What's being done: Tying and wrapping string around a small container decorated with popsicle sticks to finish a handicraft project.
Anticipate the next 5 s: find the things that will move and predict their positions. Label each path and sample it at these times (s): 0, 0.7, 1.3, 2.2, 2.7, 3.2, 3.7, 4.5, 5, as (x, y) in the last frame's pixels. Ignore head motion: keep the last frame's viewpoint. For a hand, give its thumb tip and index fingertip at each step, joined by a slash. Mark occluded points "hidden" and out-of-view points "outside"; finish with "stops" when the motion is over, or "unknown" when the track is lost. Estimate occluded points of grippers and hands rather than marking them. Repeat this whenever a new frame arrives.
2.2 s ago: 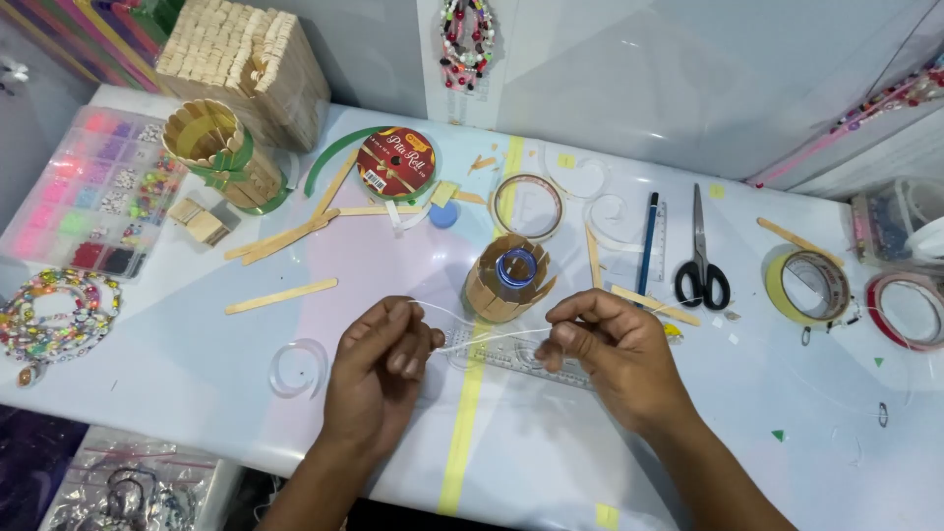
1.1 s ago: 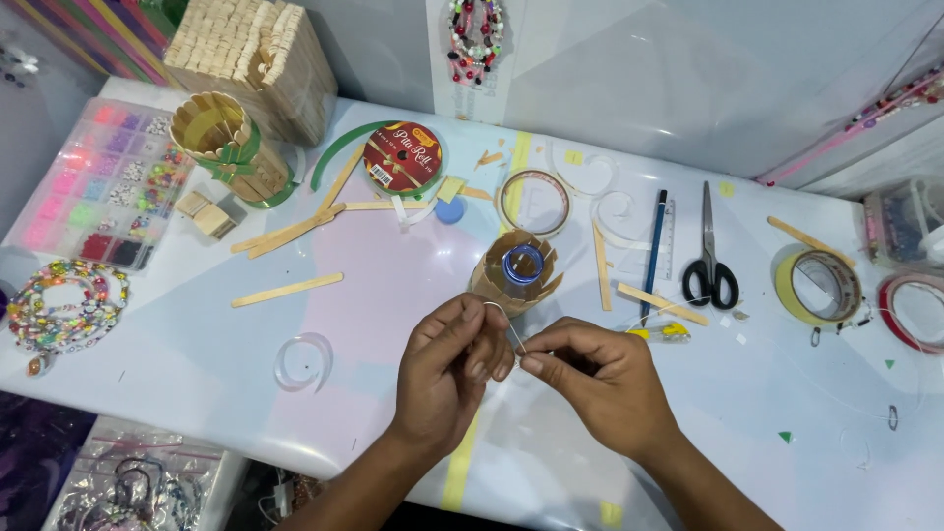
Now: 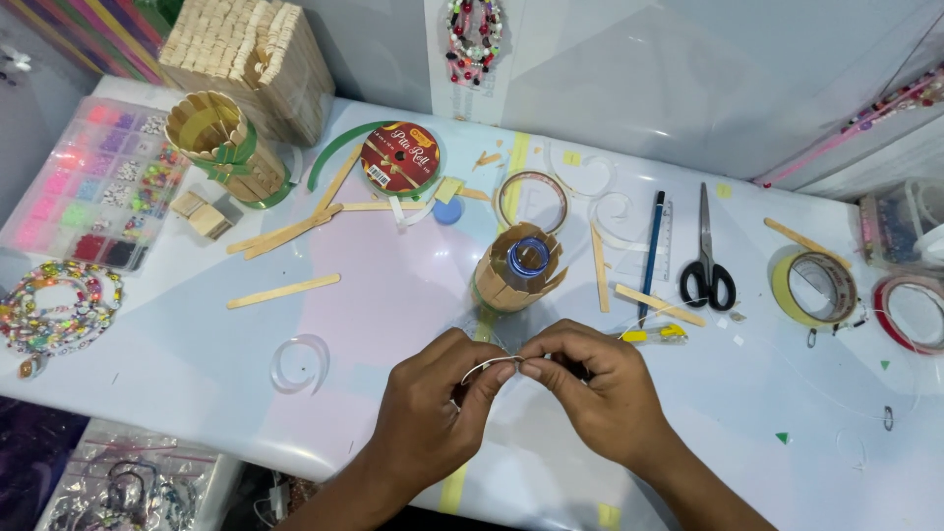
thin white string: (491, 363) (489, 351) (551, 312) (526, 241) (524, 238) (535, 243) (565, 267) (551, 329) (503, 344)
left hand: (504, 366)/(507, 363) (484, 349)/(485, 353) (504, 307)/(524, 311) (482, 231)/(492, 239) (488, 228)/(490, 236) (485, 242)/(483, 245) (551, 272)/(554, 241) (562, 268)/(550, 252) (562, 270)/(549, 247)
right hand: (524, 362)/(520, 362) (526, 359)/(525, 366) (607, 318)/(608, 329) (573, 244)/(567, 245) (562, 239)/(552, 243) (559, 245)/(546, 251) (575, 248)/(566, 256) (563, 364)/(559, 370) (503, 379)/(503, 387)

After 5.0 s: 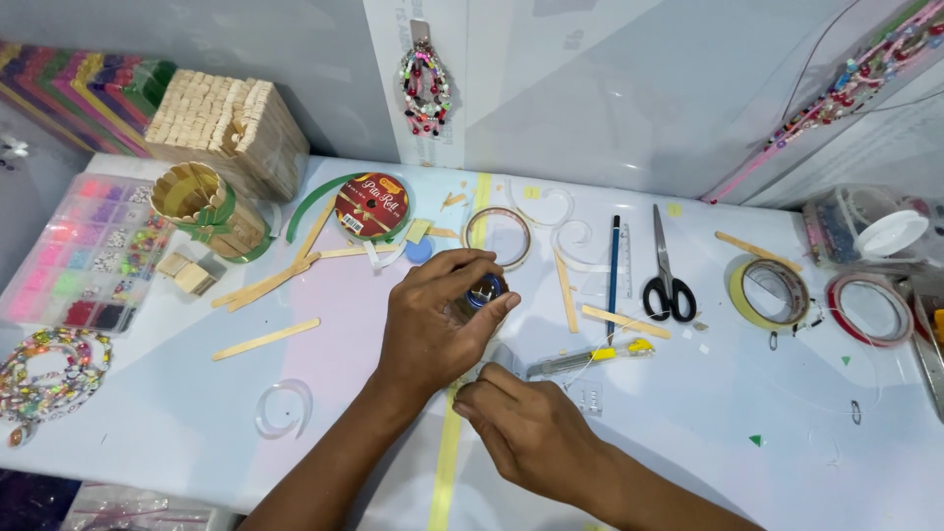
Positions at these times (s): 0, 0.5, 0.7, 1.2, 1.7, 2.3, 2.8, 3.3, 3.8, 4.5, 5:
bottle covered with popsicle sticks: (478, 299) (477, 300) (472, 298) (470, 301) (473, 300) (477, 296) (449, 277) (441, 277) (437, 270) stops
thin white string: (466, 369) (520, 346) (521, 344) (485, 355) (484, 323) (500, 334) (473, 307) (471, 302) (472, 289) (483, 263) (463, 297)
left hand: (514, 296)/(502, 277) (515, 303)/(500, 284) (513, 299)/(492, 274) (517, 296)/(489, 276) (498, 323)/(494, 246) (496, 329)/(493, 275) (481, 291)/(461, 255) (478, 284)/(454, 252) (469, 288)/(453, 249) (468, 289)/(453, 250) (472, 282)/(448, 249)
right hand: (469, 402)/(470, 410) (563, 362)/(551, 374) (564, 351)/(550, 368) (500, 384)/(490, 408) (492, 344)/(492, 364) (519, 340)/(524, 364) (497, 344)/(497, 365) (508, 339)/(509, 363) (535, 290)/(525, 312) (522, 243)/(522, 258) (483, 340)/(491, 364)

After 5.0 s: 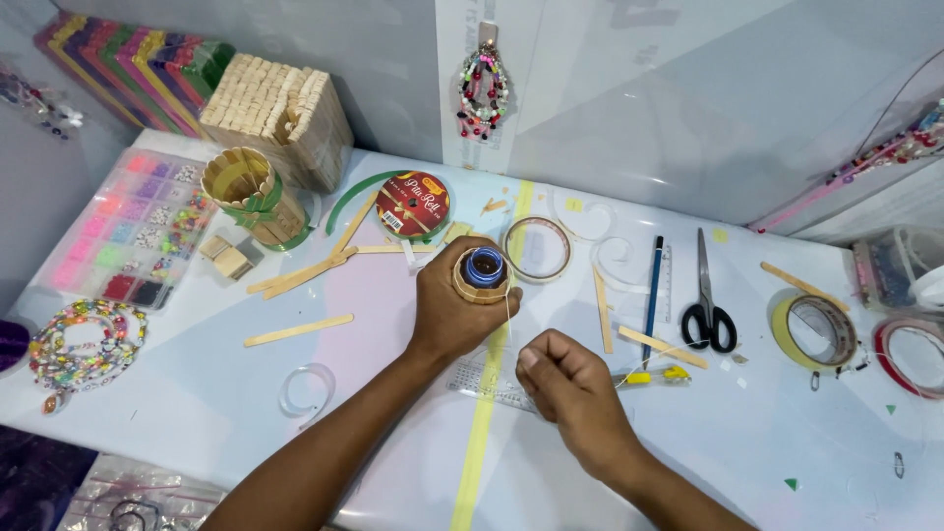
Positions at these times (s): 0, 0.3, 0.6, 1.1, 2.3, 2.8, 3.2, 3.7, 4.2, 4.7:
bottle covered with popsicle sticks: (481, 279) (476, 278) (479, 282) (478, 281) (480, 282) (489, 293) (491, 301) (488, 298) (487, 294) (483, 322)
thin white string: (507, 308) (516, 297) (525, 270) (506, 310) (524, 276) (525, 280) (529, 288) (530, 284) (504, 311) (556, 274)
left hand: (519, 293)/(498, 258) (506, 300)/(500, 258) (505, 304)/(501, 265) (517, 293)/(500, 259) (515, 299)/(505, 260) (521, 310)/(511, 270) (522, 313)/(516, 273) (519, 315)/(512, 275) (523, 305)/(505, 265) (521, 372)/(528, 314)
right hand: (524, 354)/(531, 379) (569, 296)/(562, 319) (591, 241)/(586, 258) (508, 355)/(501, 377) (573, 264)/(573, 280) (552, 258)/(548, 245) (534, 284)/(527, 285) (543, 288)/(543, 293) (527, 314)/(523, 307) (578, 277)/(575, 275)

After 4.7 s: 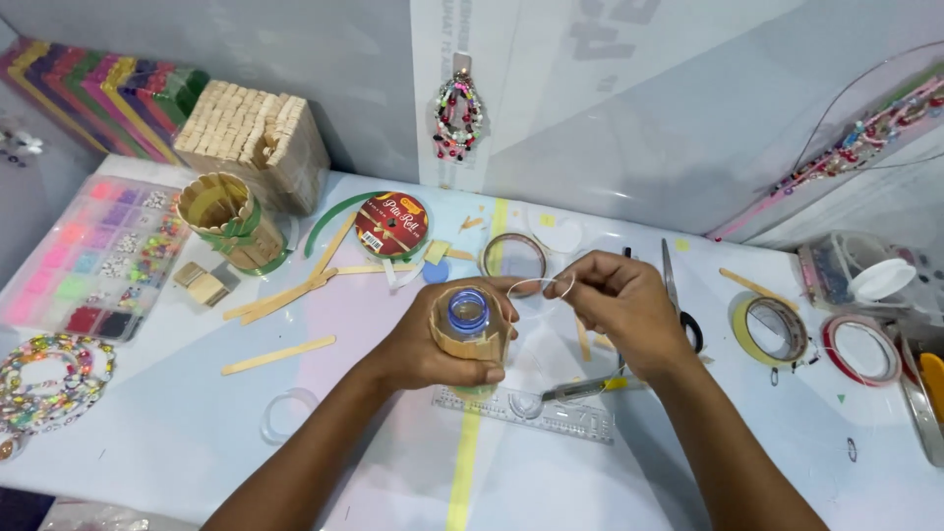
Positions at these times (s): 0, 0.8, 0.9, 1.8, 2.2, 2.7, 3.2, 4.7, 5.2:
bottle covered with popsicle sticks: (470, 333) (474, 347) (474, 346) (471, 342) (471, 344) (471, 345) (485, 319) (507, 334) (501, 328)
thin white string: (537, 285) (559, 319) (549, 316) (536, 312) (538, 325) (532, 330) (537, 317) (507, 306) (503, 309)
left hand: (509, 380)/(513, 324) (495, 392)/(514, 331) (497, 388)/(516, 330) (500, 385)/(514, 329) (500, 387)/(513, 333) (501, 388)/(514, 334) (515, 357)/(511, 303) (534, 355)/(494, 305) (523, 342)/(485, 299)
right hand: (556, 287)/(554, 285) (582, 324)/(572, 316) (589, 323)/(581, 316) (566, 303)/(555, 309) (564, 300)/(547, 323) (549, 325)/(546, 341) (563, 313)/(549, 328) (520, 281)/(519, 298) (527, 293)/(539, 318)

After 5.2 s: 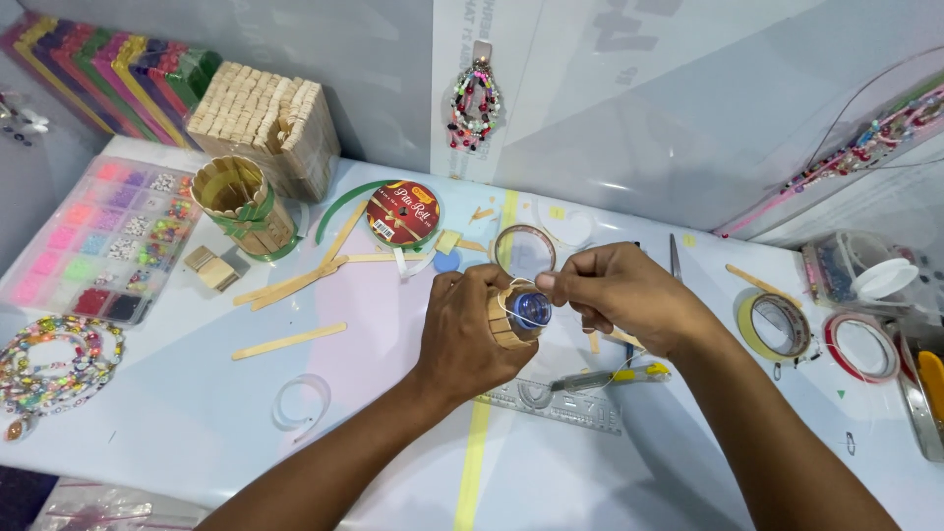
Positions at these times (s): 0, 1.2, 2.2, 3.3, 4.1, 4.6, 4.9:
bottle covered with popsicle sticks: (516, 317) (521, 324) (523, 328) (512, 312) (488, 298) (468, 279) (466, 274)
thin white string: (519, 298) (526, 289) (532, 299) (507, 313) (481, 325) (522, 280) (528, 304)
left hand: (538, 331)/(502, 288) (545, 332)/(506, 296) (546, 336)/(511, 299) (539, 321)/(496, 285) (532, 320)/(479, 266) (512, 298)/(456, 247) (509, 290)/(453, 246)
right hand: (544, 282)/(555, 308) (548, 256)/(543, 282) (547, 274)/(548, 294) (543, 280)/(530, 296) (533, 286)/(529, 300) (555, 303)/(543, 321) (560, 341)/(556, 352)

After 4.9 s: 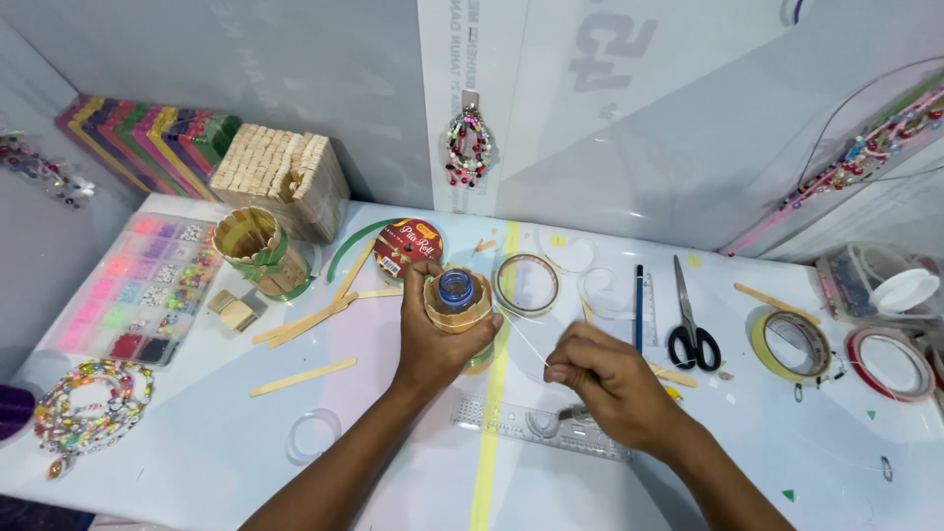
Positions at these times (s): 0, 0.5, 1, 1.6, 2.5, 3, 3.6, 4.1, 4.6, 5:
bottle covered with popsicle sticks: (459, 307) (468, 310) (479, 318) stops
thin white string: (519, 333) (515, 332) (514, 338) (508, 340) (509, 342) (515, 342) (515, 339) (504, 352) (494, 343) (504, 336)
left hand: (501, 321)/(446, 281) (507, 326)/(456, 285) (512, 344)/(468, 292) (512, 340)/(473, 284) (504, 347)/(504, 301) (503, 342)/(503, 293) (507, 336)/(499, 298) (513, 333)/(497, 305) (508, 328)/(491, 302) (509, 336)/(493, 296)
right hand: (552, 369)/(550, 380) (566, 346)/(552, 370) (587, 322)/(572, 352) (544, 336)/(532, 372) (540, 305)/(528, 332) (539, 325)/(526, 353) (526, 347)/(512, 342) (503, 380)/(524, 401) (518, 355)/(530, 379) (511, 308)/(514, 339)

